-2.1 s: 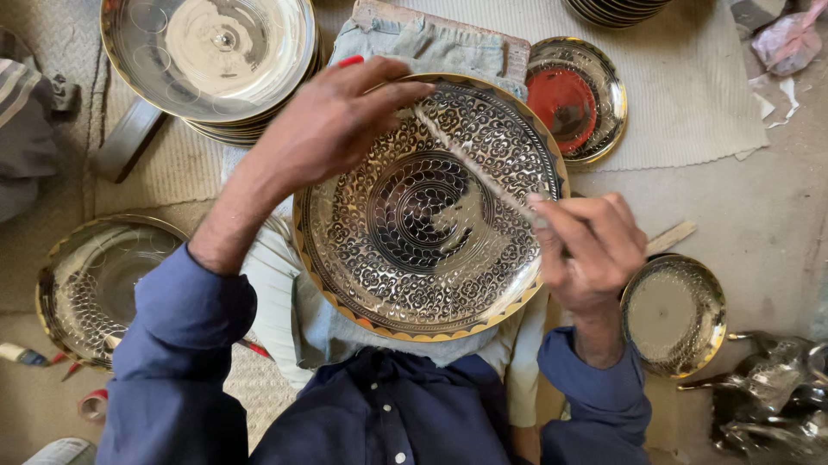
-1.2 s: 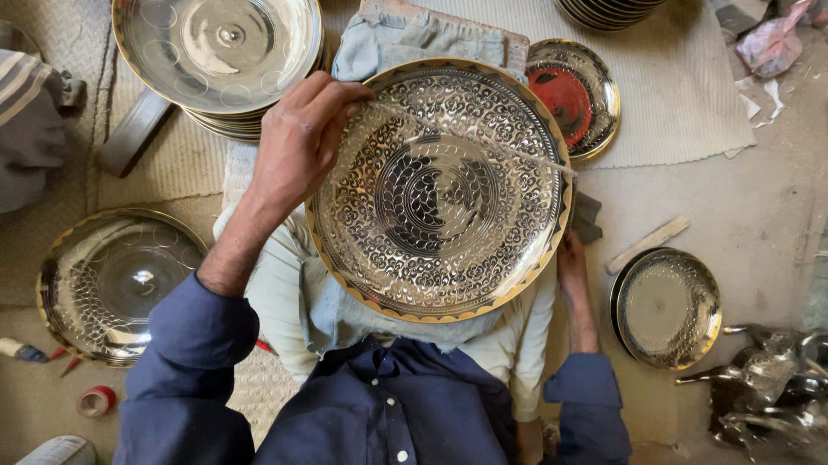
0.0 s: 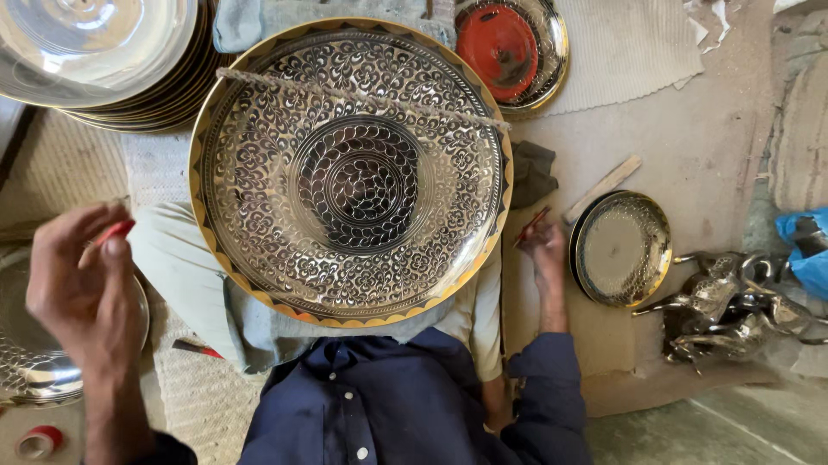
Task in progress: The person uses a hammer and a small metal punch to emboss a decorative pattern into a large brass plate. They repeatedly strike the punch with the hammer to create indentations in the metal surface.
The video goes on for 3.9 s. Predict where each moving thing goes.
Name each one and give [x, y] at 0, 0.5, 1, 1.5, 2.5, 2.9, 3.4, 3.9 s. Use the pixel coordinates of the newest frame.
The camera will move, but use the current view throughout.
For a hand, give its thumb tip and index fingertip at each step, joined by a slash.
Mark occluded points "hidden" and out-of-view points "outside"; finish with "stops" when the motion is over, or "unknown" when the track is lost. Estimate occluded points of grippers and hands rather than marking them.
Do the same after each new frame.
dark wooden mallet bar: [510, 310] [510, 310] [510, 310] [517, 294] [508, 114] [398, 124] [411, 161] [406, 147]
red-taped metal punch: [532, 227] [469, 302] [371, 187] [391, 178] [395, 200] stops
left hand: [118, 226]/[108, 207] [428, 328]/[432, 295] [385, 201]/[372, 179] [412, 200]/[388, 155] [408, 215]/[386, 178] [405, 217]/[386, 181] [407, 210]/[392, 191] [406, 214]/[391, 187]
right hand: [527, 227]/[534, 217] [470, 328]/[511, 268] [522, 312]/[514, 282] [517, 294]/[534, 272] [536, 233]/[541, 155] [497, 212]/[483, 104] [537, 188]/[452, 144] [526, 181]/[450, 116]

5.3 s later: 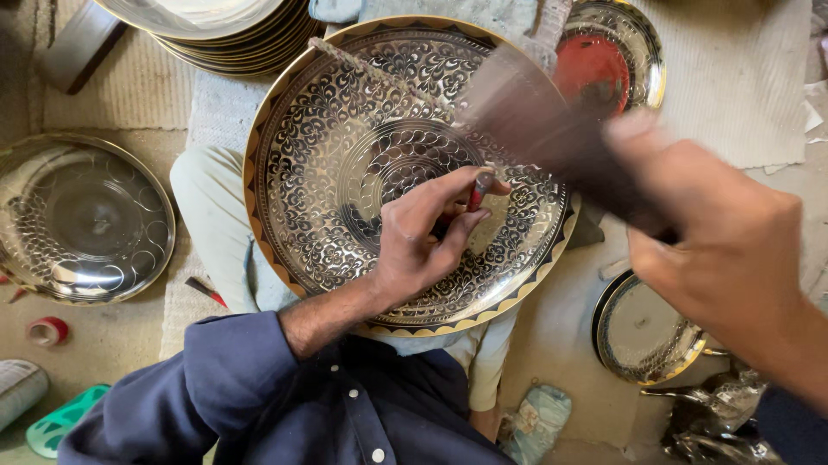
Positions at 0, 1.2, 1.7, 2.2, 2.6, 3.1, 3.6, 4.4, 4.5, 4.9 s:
dark wooden mallet bar: [576, 149] [639, 136] [569, 188] [570, 184] [596, 207] [597, 158] [767, 179] [587, 207] [614, 154] [609, 159]
left hand: [479, 210]/[477, 185] [479, 219]/[484, 180] [479, 216]/[488, 184] [478, 215]/[493, 172] [477, 218]/[490, 184] [479, 213]/[484, 167] [478, 216]/[485, 176] [474, 221]/[483, 182] stops
right hand: [627, 212]/[625, 113] [629, 225]/[628, 135] [632, 224]/[655, 136] [626, 234]/[616, 150] [633, 224]/[654, 147] [618, 250]/[640, 144] [650, 229]/[688, 208] [620, 236]/[624, 153] [624, 235]/[636, 155] [627, 235]/[643, 151]

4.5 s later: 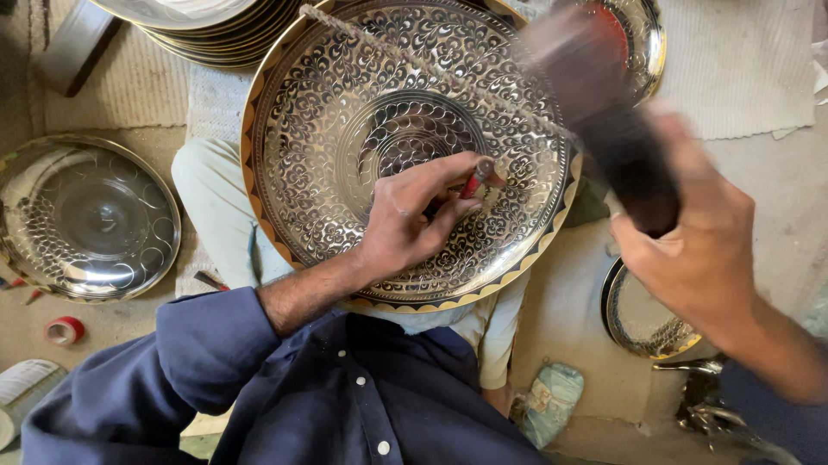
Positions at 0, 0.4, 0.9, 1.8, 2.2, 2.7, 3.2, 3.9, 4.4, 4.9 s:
dark wooden mallet bar: [608, 123] [603, 128] [608, 125] [578, 197] [566, 186] [577, 182] [614, 162] [618, 256] [730, 294] [654, 164]
red-taped metal punch: [475, 181] [477, 184] [480, 185] [474, 198] [477, 197] [482, 199] stops
left hand: [468, 204]/[475, 160] [471, 205]/[478, 162] [460, 210]/[480, 171] [462, 211]/[488, 171] [460, 213]/[487, 176] [466, 215]/[500, 168] [461, 216]/[497, 175] [475, 221]/[487, 171] [478, 221]/[489, 175] [476, 219]/[493, 178]
right hand: [623, 209]/[629, 121] [627, 208]/[637, 117] [604, 213]/[646, 114] [615, 225]/[634, 142] [613, 225]/[654, 144] [612, 232]/[619, 163] [613, 235]/[654, 162] [536, 279]/[605, 259] [645, 268]/[722, 259] [618, 248]/[662, 181]

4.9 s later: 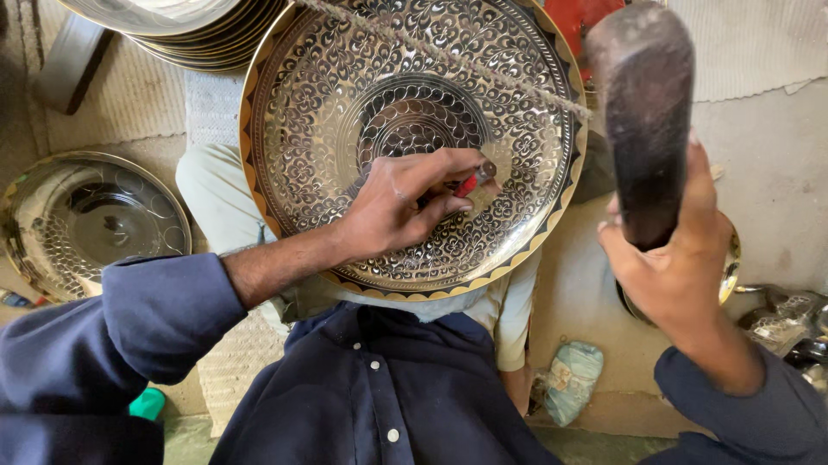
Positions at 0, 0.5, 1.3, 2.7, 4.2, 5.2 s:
dark wooden mallet bar: [644, 129] [547, 179] [676, 128] [735, 203] [556, 179] [638, 182]
left hand: [465, 202]/[478, 158] [463, 203]/[480, 166] [461, 206]/[487, 160] [458, 209]/[472, 166] [456, 210]/[483, 169] [445, 215]/[482, 175]
right hand: [614, 221]/[653, 146] [603, 220]/[622, 146] [603, 217]/[642, 147] [630, 242]/[766, 211] [586, 234]/[608, 163] [575, 245]/[627, 181]

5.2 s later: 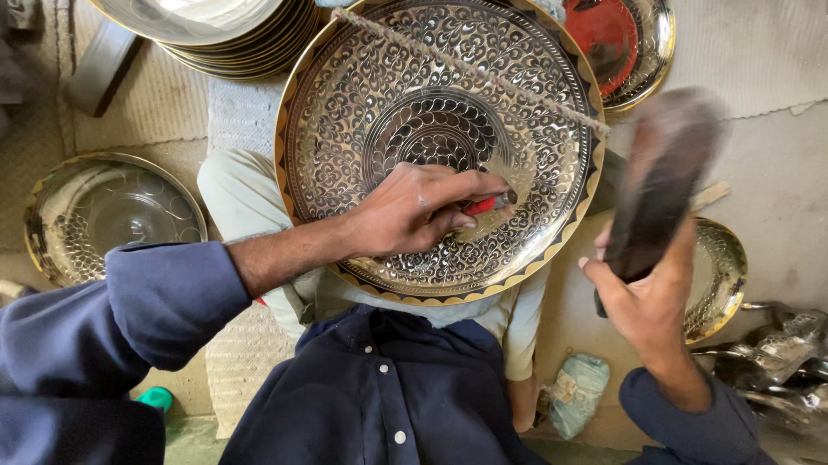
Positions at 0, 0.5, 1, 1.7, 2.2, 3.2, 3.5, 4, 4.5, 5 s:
dark wooden mallet bar: [656, 194] [618, 206] [559, 219] [558, 219] [589, 213] [622, 224] [558, 199] [608, 207] [669, 200] [592, 229]
right hand: [591, 253]/[645, 192] [590, 261]/[611, 201] [594, 253]/[631, 206] [595, 256]/[621, 204] [589, 261]/[634, 215] [610, 260]/[690, 220] [593, 254]/[612, 193] [590, 260]/[640, 200] [584, 261]/[621, 216] [583, 258]/[631, 213]

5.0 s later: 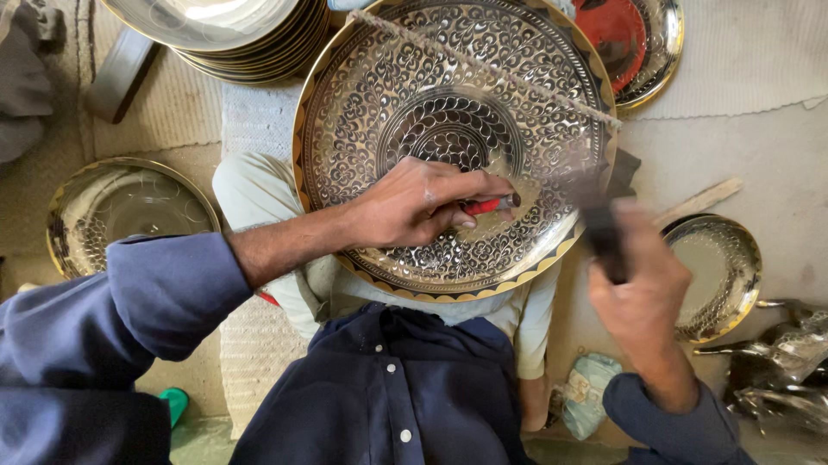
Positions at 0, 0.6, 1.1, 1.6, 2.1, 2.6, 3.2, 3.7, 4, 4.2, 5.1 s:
dark wooden mallet bar: [595, 226] [644, 207] [600, 217] [716, 275] [645, 204] [552, 223] [668, 213] [655, 208] [559, 225] [582, 239] [574, 241]
red-taped metal punch: [488, 205] [487, 209] [482, 202] [482, 208] [483, 209] [479, 212] [485, 214] [482, 215] [480, 218] [482, 219] [481, 226]
left hand: [464, 219]/[498, 193] [458, 219]/[507, 189] [461, 218]/[503, 183] [468, 230]/[498, 191] [469, 229]/[505, 193] [459, 222]/[506, 192] [462, 227]/[510, 197] [457, 225]/[507, 196] [455, 222]/[507, 199] [456, 224]/[504, 204] [452, 229]/[504, 210]
right hand: [587, 256]/[634, 210] [588, 264]/[647, 209] [581, 271]/[631, 214] [607, 271]/[707, 255] [581, 267]/[629, 204] [586, 265]/[630, 214] [578, 266]/[617, 231] [577, 269]/[639, 213] [582, 271]/[616, 232] [576, 269]/[623, 228] [579, 278]/[629, 228]

